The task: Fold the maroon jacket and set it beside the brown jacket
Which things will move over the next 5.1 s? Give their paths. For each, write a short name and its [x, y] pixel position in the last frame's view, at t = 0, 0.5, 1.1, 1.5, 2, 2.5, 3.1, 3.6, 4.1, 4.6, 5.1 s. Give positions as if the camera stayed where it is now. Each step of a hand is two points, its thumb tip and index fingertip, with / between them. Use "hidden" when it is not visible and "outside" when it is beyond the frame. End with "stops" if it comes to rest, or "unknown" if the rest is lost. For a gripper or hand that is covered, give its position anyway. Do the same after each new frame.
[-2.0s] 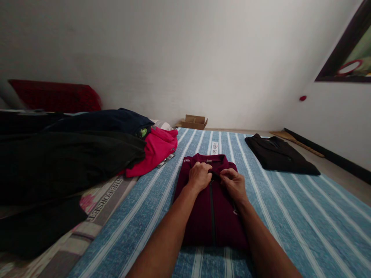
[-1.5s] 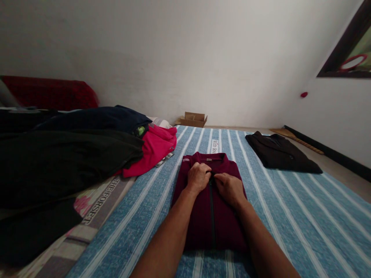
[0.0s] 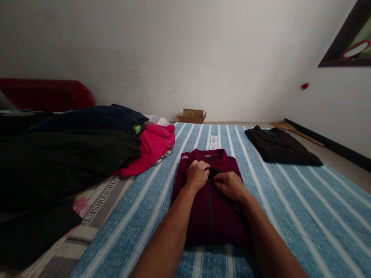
left hand: [208, 170]/[210, 169] [208, 170]/[210, 168] [208, 170]/[211, 168] [208, 170]/[211, 169] [208, 170]/[211, 168] [206, 170]/[211, 168] [190, 163]/[195, 160] [196, 167]/[203, 167] [197, 164]/[197, 165] [194, 163]/[196, 165] [194, 163]/[197, 168]
right hand: [216, 184]/[213, 186] [212, 178]/[213, 182] [225, 166]/[223, 168] [221, 170]/[217, 170] [220, 174]/[216, 170] [218, 172]/[217, 176] stops

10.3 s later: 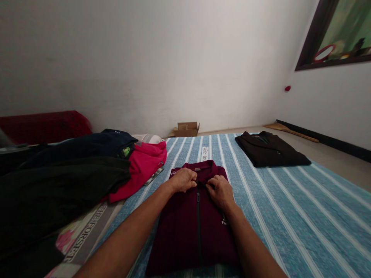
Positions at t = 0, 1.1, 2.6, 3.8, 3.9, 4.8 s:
left hand: [194, 184]/[192, 186] [196, 184]/[194, 187] [196, 182]/[193, 185] [196, 183]/[194, 187] [196, 184]/[194, 187] [195, 180]/[197, 176]

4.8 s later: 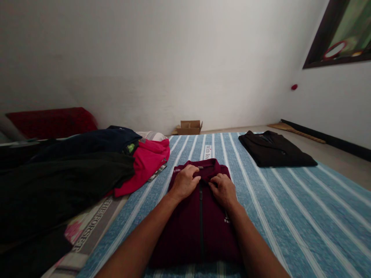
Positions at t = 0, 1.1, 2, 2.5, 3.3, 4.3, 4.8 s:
left hand: [198, 177]/[200, 174] [184, 182]/[186, 180] [184, 182]/[187, 181] [184, 182]/[187, 182] [184, 182]/[187, 182] [168, 178]/[168, 182] [175, 182]/[175, 191]
right hand: [210, 183]/[210, 185] [211, 185]/[211, 187] [211, 185]/[212, 187] [211, 185]/[211, 187] [211, 185]/[211, 187] [237, 174]/[238, 178] [227, 180]/[232, 192]

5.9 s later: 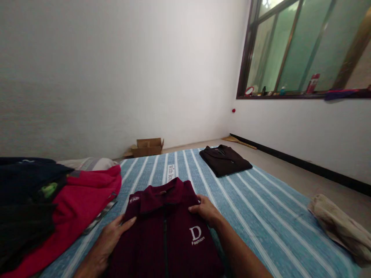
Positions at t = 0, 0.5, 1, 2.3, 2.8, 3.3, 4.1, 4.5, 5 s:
folded maroon zip jacket: [165, 238] [217, 207] [270, 191] [271, 190] [273, 189] [274, 190] [273, 192] [279, 195] [279, 195]
left hand: [141, 219]/[139, 211] [186, 189]/[183, 185] [238, 178]/[233, 177] [240, 183]/[237, 184] [248, 187]/[242, 187] [261, 207]/[254, 205] [274, 233]/[264, 225] [290, 275]/[286, 272] [217, 257]/[215, 257]
right hand: [188, 210]/[189, 200] [228, 185]/[224, 177] [272, 175]/[265, 170] [273, 176]/[274, 177] [268, 181]/[267, 183] [271, 182]/[267, 182] [272, 184]/[268, 185] unknown

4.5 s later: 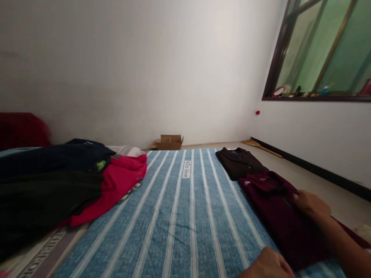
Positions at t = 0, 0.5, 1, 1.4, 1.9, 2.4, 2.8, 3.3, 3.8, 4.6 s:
left hand: outside [221, 250]/[219, 249] [204, 242]/[202, 239] [202, 238]/[202, 237] [207, 230]/[205, 231] [210, 229]/[206, 229] [210, 229]/[206, 228] [210, 230]/[206, 230] [209, 230]/[206, 229] [205, 237]/[205, 237]

